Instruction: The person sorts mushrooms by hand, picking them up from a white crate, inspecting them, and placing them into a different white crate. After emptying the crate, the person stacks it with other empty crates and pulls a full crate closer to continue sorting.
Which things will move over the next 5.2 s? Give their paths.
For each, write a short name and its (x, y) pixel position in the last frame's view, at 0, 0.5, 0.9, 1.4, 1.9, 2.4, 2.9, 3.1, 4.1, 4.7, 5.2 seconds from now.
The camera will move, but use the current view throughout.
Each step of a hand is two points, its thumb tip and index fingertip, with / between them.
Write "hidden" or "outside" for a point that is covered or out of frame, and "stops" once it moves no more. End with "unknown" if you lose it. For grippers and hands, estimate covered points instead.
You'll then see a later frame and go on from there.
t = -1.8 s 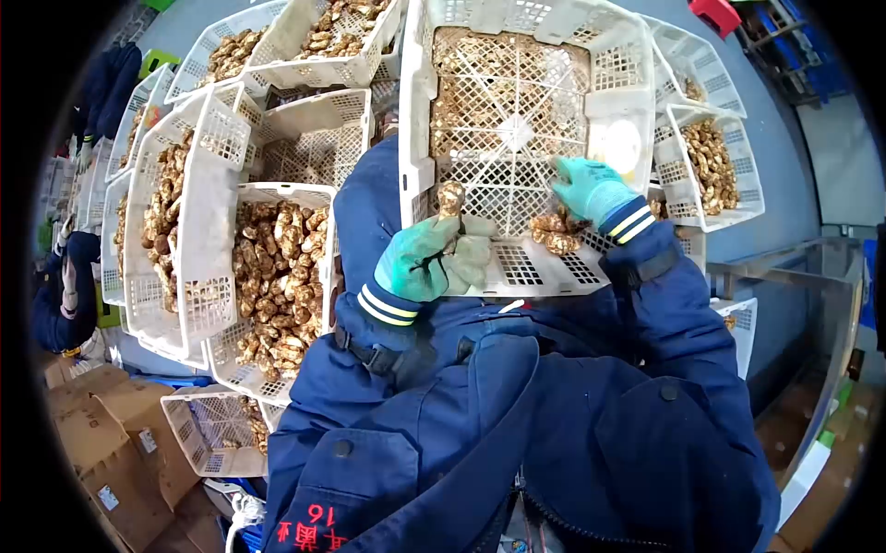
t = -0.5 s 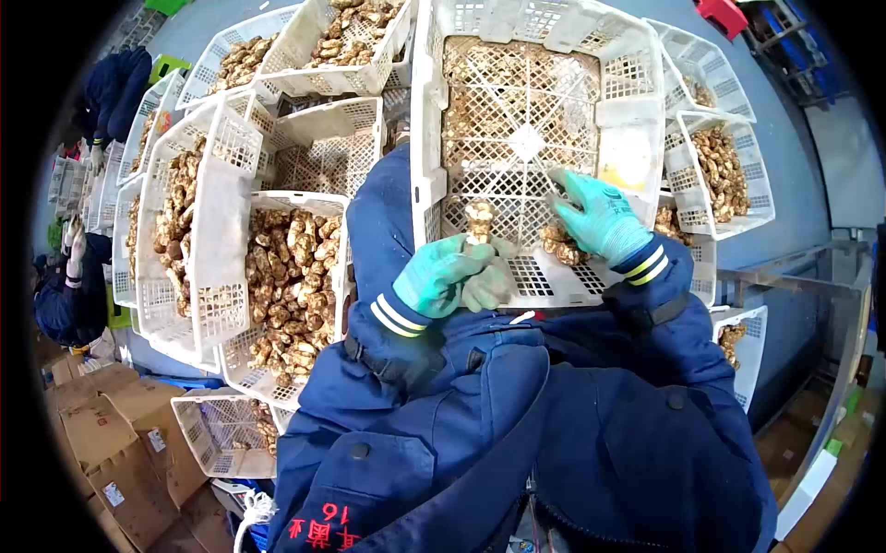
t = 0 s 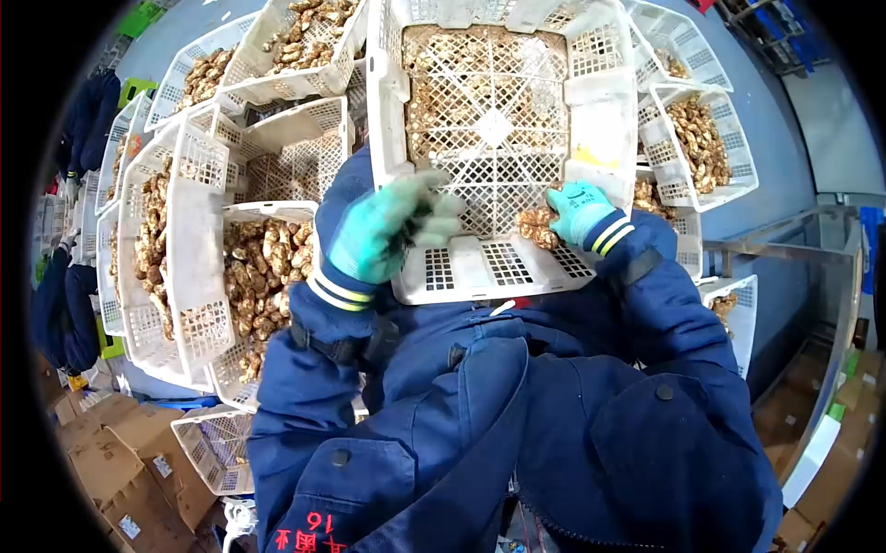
dark brown tapered mushroom: (532, 220) (532, 220) (524, 221) (480, 231) (443, 236) (448, 234) (451, 235) (450, 235) hidden hidden hidden
thin-stemmed round-capped mushroom: hidden hidden hidden hidden hidden hidden hidden hidden (428, 229) (458, 216) (445, 220)
left hand: (415, 174)/(443, 177) (451, 233)/(478, 233) (457, 231)/(484, 232) (422, 212)/(446, 204) (328, 212)/(356, 189) (373, 211)/(406, 196) (447, 243)/(481, 227) (449, 242)/(468, 230) (298, 168)/(339, 149) (401, 225)/(425, 212) (429, 227)/(472, 229)
right hand: (555, 220)/(555, 201) (572, 208)/(550, 185) (562, 222)/(544, 204) (535, 224)/(519, 201) (476, 238)/(468, 222) (475, 243)/(483, 235) (484, 226)/(432, 193) (484, 226)/(443, 196) (447, 241)/(437, 232) (459, 191)/(448, 190) (531, 193)/(530, 177)

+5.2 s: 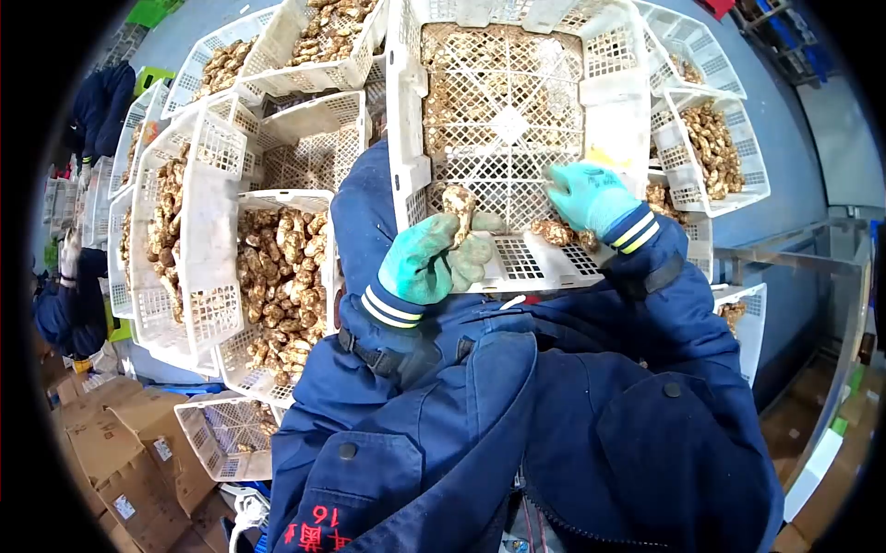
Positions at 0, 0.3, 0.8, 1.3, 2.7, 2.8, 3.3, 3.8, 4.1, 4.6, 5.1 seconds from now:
thin-stemmed round-capped mushroom: (460, 209) (449, 209) (280, 22) hidden hidden hidden hidden hidden hidden hidden hidden
long pale-stemmed mushroom: (552, 232) (546, 230) (543, 228) (509, 209) (447, 189) (425, 189) (375, 184) hidden hidden hidden hidden
short mottled mushroom: hidden hidden hidden hidden hidden hidden (488, 232) (494, 222) (492, 235) (479, 242) (459, 218)
left hand: (444, 215)/(486, 219) (435, 212)/(481, 216) (291, 87)/(338, 69) (511, 228)/(517, 212) (435, 215)/(482, 217) (421, 212)/(473, 212) (368, 206)/(424, 188) (248, 200)/(305, 165) (419, 207)/(463, 205) (458, 213)/(486, 202) (447, 217)/(460, 182)
right hand: (545, 189)/(544, 174) (559, 241)/(556, 218) (557, 234)/(549, 218) (541, 211)/(510, 185) (501, 239)/(501, 227) (500, 244)/(505, 230) (489, 237)/(488, 224) (491, 226)/(490, 219) (494, 241)/(495, 229) (530, 186)/(522, 164) (551, 179)/(559, 170)

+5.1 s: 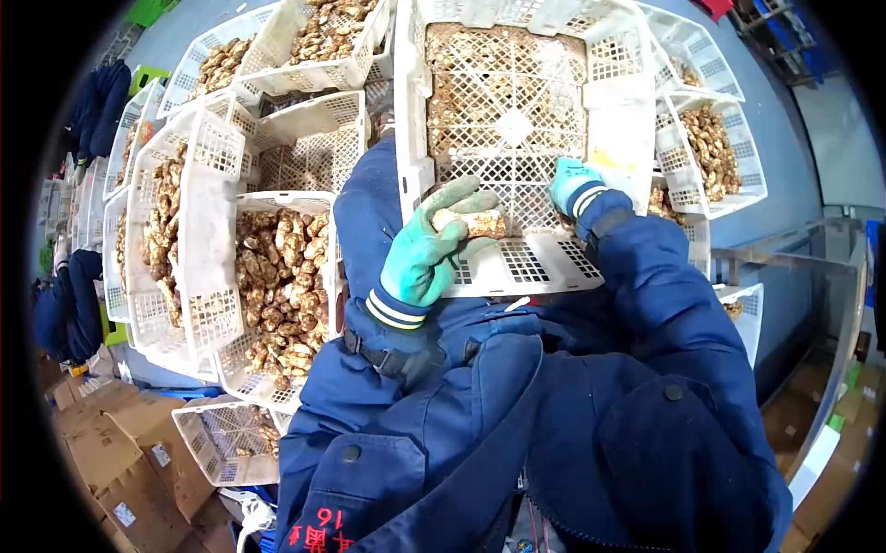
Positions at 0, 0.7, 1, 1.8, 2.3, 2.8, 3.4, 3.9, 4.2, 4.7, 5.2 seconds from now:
short mottled mushroom: (471, 223) (468, 264) (443, 271) (253, 266) (260, 281) (378, 262) (443, 276) (482, 291) (479, 293) (475, 296) (461, 296)
thick brown mushroom: hidden (497, 210) (455, 198) (214, 205) (227, 244) hidden hidden hidden hidden hidden hidden
large wide-capped mushroom: hidden hidden (584, 233) hidden hidden hidden (564, 230) (519, 196) (503, 199) (482, 185) (494, 221)
left hand: (460, 222)/(470, 186) (460, 220)/(484, 197) (446, 223)/(468, 197) (210, 225)/(243, 187) (223, 261)/(250, 229) (351, 213)/(397, 201) (446, 229)/(469, 218) (488, 218)/(527, 229) (462, 209)/(514, 199) (470, 234)/(512, 233) (488, 259)/(503, 237)
right hand: (555, 181)/(562, 172) (499, 171)/(492, 165) (558, 178)/(554, 161) (563, 226)/(568, 205) (563, 232)/(573, 220) (561, 234)/(572, 215) (560, 214)/(558, 193) (543, 189)/(502, 140) (518, 220)/(492, 199) (500, 233)/(469, 202) (494, 263)/(473, 212)

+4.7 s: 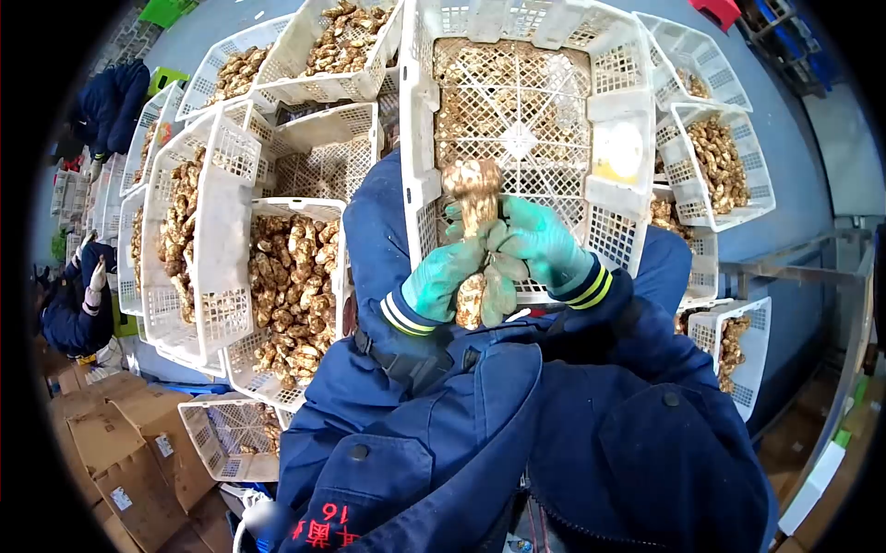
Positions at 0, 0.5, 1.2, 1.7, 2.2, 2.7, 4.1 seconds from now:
short mottled mushroom: (469, 301) (457, 301) (248, 222) (448, 229) (470, 222) (468, 217) (369, 221)
large wide-capped mushroom: (473, 195) (484, 229) (151, 237) hidden hidden hidden hidden
left hand: (466, 242)/(506, 242) (483, 267)/(500, 246) (196, 197)/(239, 161) (403, 202)/(421, 168) (447, 221)/(486, 213) (464, 238)/(462, 206) (345, 234)/(383, 208)
right hand: (493, 241)/(466, 212) (486, 269)/(468, 222) (496, 218)/(490, 207) (475, 240)/(454, 204) (496, 233)/(468, 176) (507, 189)/(490, 165) (530, 206)/(516, 195)

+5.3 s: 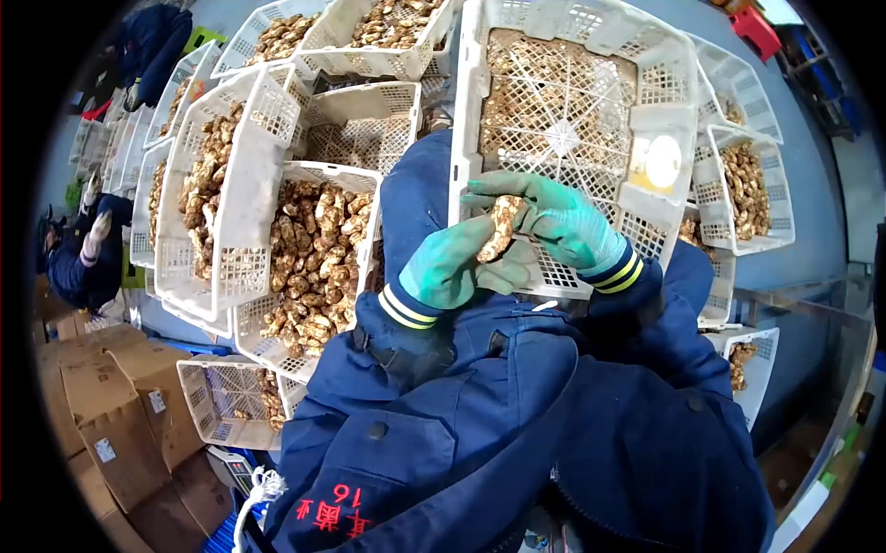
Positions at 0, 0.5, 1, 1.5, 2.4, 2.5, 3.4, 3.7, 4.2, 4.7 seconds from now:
white plastic crate with yellow sticker: (569, 144) (569, 144) (566, 142) (572, 139) (570, 142) (569, 144) (651, 78) (754, 108) (740, 182) outside
short mottled mushroom: (501, 228) (234, 181) hidden hidden hidden hidden hidden hidden hidden hidden
left hand: (476, 214)/(514, 225) (216, 203)/(250, 163) (464, 212)/(454, 179) (327, 254)/(308, 231) (308, 239)/(275, 212) (324, 217)/(297, 186) (491, 58)/(485, 31) (589, 42)/(595, 22) (630, 132)/(654, 108) (380, 164)/(360, 113)
right hand: (538, 218)/(482, 187) (607, 181)/(590, 163) (691, 194)/(698, 175) (692, 182)/(695, 168) (689, 193)/(704, 171) (675, 206)/(693, 184) (750, 218)/(744, 179) (780, 343)/(797, 289) (713, 322)/(726, 315) (706, 155)/(715, 131)

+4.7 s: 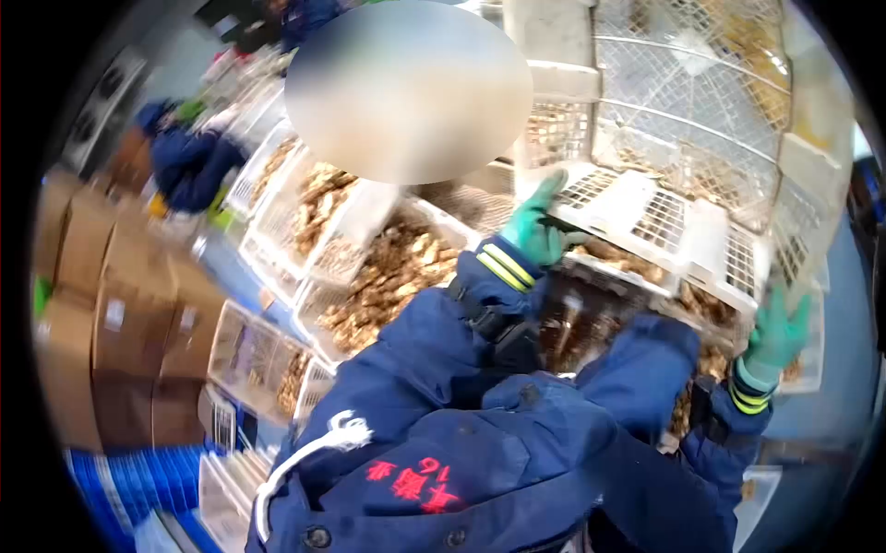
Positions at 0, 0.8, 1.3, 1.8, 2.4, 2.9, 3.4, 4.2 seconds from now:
white plastic crate with yellow sticker: (671, 124) hidden outside outside outside outside outside hidden
left hand: (579, 226)/(571, 183) (150, 526)/(155, 513) unknown
right hand: (773, 280)/(780, 266) (569, 168)/(544, 149) (551, 184)/(525, 174) (567, 204)/(541, 192) (542, 226)/(519, 217) (538, 236)/(516, 226) (553, 240)/(535, 233) (734, 230)/(731, 220)

